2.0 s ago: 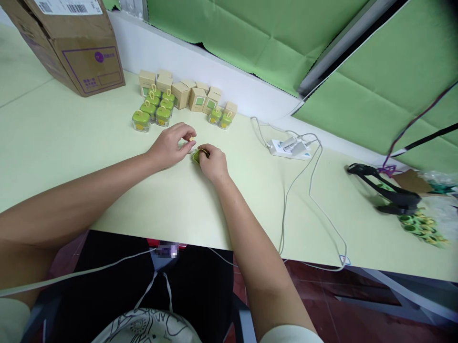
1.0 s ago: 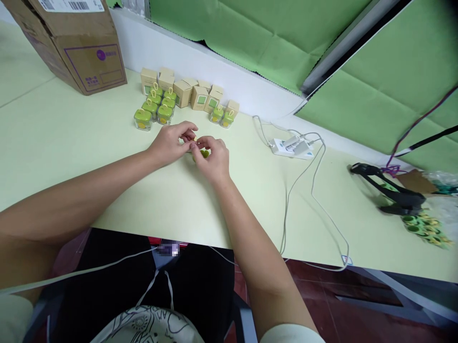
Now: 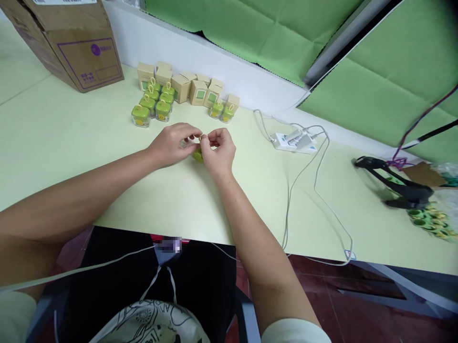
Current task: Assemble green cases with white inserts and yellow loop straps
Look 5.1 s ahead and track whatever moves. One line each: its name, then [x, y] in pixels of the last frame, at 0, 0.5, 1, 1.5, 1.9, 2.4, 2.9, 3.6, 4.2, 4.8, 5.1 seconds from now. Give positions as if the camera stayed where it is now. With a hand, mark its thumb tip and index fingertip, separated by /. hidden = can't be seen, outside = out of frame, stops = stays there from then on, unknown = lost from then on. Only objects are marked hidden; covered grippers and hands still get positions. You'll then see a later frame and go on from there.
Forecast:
green case cap: [198, 153] [198, 153] [198, 153] [200, 137] [194, 135] [194, 139] stops
yellow loop strap: [198, 138] [201, 137] [217, 136] [217, 136] [209, 136] [202, 136] [199, 138] [198, 138] [197, 138] [197, 139] [199, 141]
left hand: [200, 143]/[201, 139] [198, 138]/[199, 140] [198, 150]/[203, 145] [199, 148]/[202, 149] [200, 146]/[200, 133] [195, 146]/[204, 132] [197, 145]/[206, 135] stops
right hand: [203, 134]/[208, 138] [197, 136]/[201, 137] [219, 135]/[220, 137] [218, 135]/[220, 136] [212, 136]/[214, 138] [205, 138]/[206, 139] [198, 141]/[196, 140] [199, 141]/[195, 142] [199, 135]/[194, 134] [196, 135]/[196, 137] [198, 134]/[207, 135]

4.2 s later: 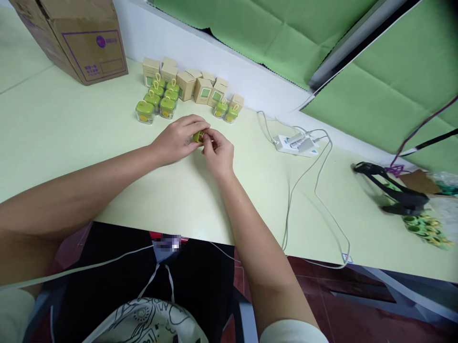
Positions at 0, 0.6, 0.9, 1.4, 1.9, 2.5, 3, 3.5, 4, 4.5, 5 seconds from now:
green case cap: [198, 137] [199, 137] [201, 139] [204, 138] [205, 139] [207, 136] [212, 133] [209, 136] [208, 133] stops
left hand: [198, 141]/[210, 133] [200, 142]/[211, 134] [200, 143]/[213, 135] [207, 145]/[215, 134] [207, 146]/[216, 135] [206, 148]/[214, 130] [206, 134]/[203, 130] [209, 135]/[200, 132] [209, 134]/[199, 131] [209, 133]/[199, 131] [207, 129]/[200, 127]
right hand: [203, 134]/[198, 133] [201, 134]/[201, 136] [202, 132]/[211, 135] [203, 129]/[204, 135] [202, 131]/[203, 138] [202, 132]/[204, 136] [206, 129]/[207, 131] [204, 135]/[202, 133] [201, 128]/[202, 131] [200, 127]/[203, 134] [205, 124]/[209, 124]

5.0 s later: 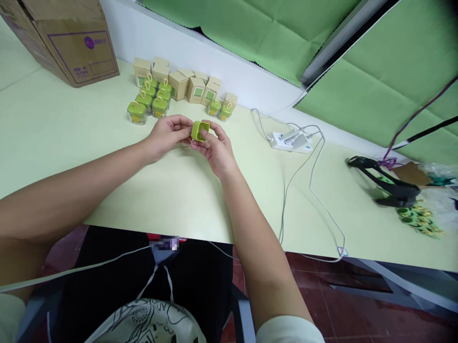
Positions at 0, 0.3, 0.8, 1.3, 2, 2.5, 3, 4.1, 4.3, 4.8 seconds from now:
green case cap: [200, 131] [198, 127] [197, 129] [197, 128] [198, 132] [198, 134] [203, 130] [200, 135] [200, 134] [184, 113]
yellow loop strap: [196, 130] [196, 128] [195, 130] [196, 129] hidden hidden hidden hidden hidden [183, 114]
left hand: [199, 128]/[193, 127] [198, 124]/[192, 124] [201, 128]/[192, 127] [201, 128]/[195, 128] [198, 132]/[191, 127] [197, 131]/[190, 129] [194, 133]/[192, 125] [199, 149]/[204, 132] [200, 150]/[204, 131] [191, 123]/[182, 104]
right hand: [197, 123]/[202, 124] [188, 132]/[199, 118] [186, 136]/[195, 117] [186, 135]/[195, 115] [197, 130]/[196, 124] [196, 129]/[195, 130] [198, 123]/[200, 131] [193, 132]/[201, 135] [192, 132]/[202, 136] [184, 149]/[185, 136]

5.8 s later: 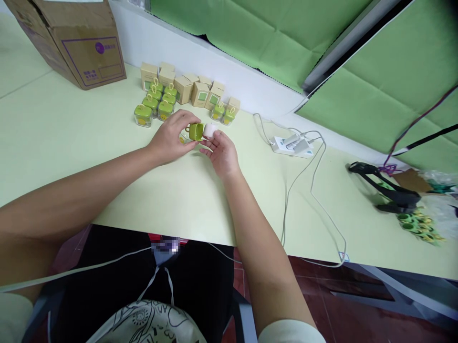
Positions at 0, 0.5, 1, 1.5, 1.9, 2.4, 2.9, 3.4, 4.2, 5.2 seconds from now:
white insert: [210, 131] [205, 131] [204, 132] [203, 133] [203, 134] [203, 134] stops
right hand: [214, 125]/[210, 131] [205, 132]/[204, 130] [202, 131]/[203, 129] [199, 131]/[204, 128] [198, 132]/[202, 129] [199, 132]/[204, 129] [199, 132]/[201, 129] [199, 137]/[200, 129] stops

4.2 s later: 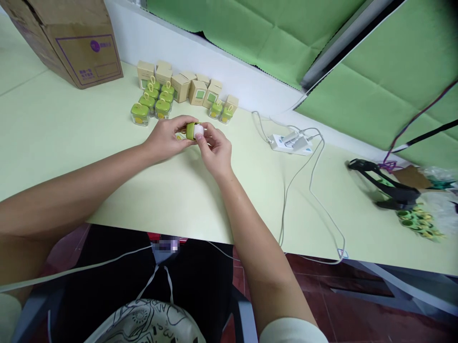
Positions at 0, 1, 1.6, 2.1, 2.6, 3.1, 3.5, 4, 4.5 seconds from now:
green case cap: [191, 131] [194, 130] [200, 130] [197, 135] [197, 136] [197, 134] [197, 135] [202, 133] [191, 132]
yellow loop strap: [182, 133] hidden hidden hidden hidden hidden hidden hidden [201, 132]
white insert: [199, 131] [197, 131] [195, 131] [198, 135] [197, 136] [195, 134] [196, 135] [198, 133] [184, 137]
left hand: [200, 143]/[199, 126] [199, 142]/[201, 123] [200, 143]/[201, 122] [200, 145]/[205, 129] [198, 146]/[205, 130] [196, 144]/[204, 128] [197, 146]/[203, 130] [202, 148]/[204, 125] [175, 97]/[192, 115]
right hand: [196, 134]/[196, 127] [196, 134]/[196, 124] [198, 131]/[198, 126] [198, 131]/[195, 122] [201, 129]/[197, 124] [200, 129]/[200, 125] [204, 129]/[200, 126] [205, 121]/[198, 131] [191, 133]/[194, 126]

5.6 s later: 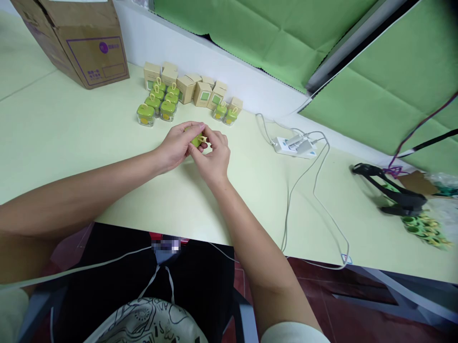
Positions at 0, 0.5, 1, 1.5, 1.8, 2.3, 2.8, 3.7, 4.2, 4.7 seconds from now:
green case cap: [197, 141] [197, 140] [196, 140] [208, 129] [217, 133] [212, 136] [208, 137] [212, 139] stops
yellow loop strap: [204, 139] [205, 136] [205, 139] [217, 135] [224, 136] [220, 137] [216, 138] [219, 134] stops
white insert: hidden hidden hidden [200, 129] [210, 133] [206, 137] [200, 139] [205, 140] stops
left hand: [209, 122]/[204, 132] [207, 122]/[206, 130] [206, 134]/[208, 132] [202, 116]/[205, 128] [192, 124]/[193, 118] [194, 150]/[197, 128] [198, 149]/[204, 133] [203, 144]/[202, 124] [197, 143]/[201, 123] [195, 142]/[200, 122]
right hand: [187, 145]/[193, 124] [185, 143]/[191, 127] [188, 145]/[193, 126] [201, 129]/[207, 128] [215, 124]/[214, 132] [208, 129]/[212, 133] [199, 132]/[208, 134] [209, 129]/[209, 132] stops

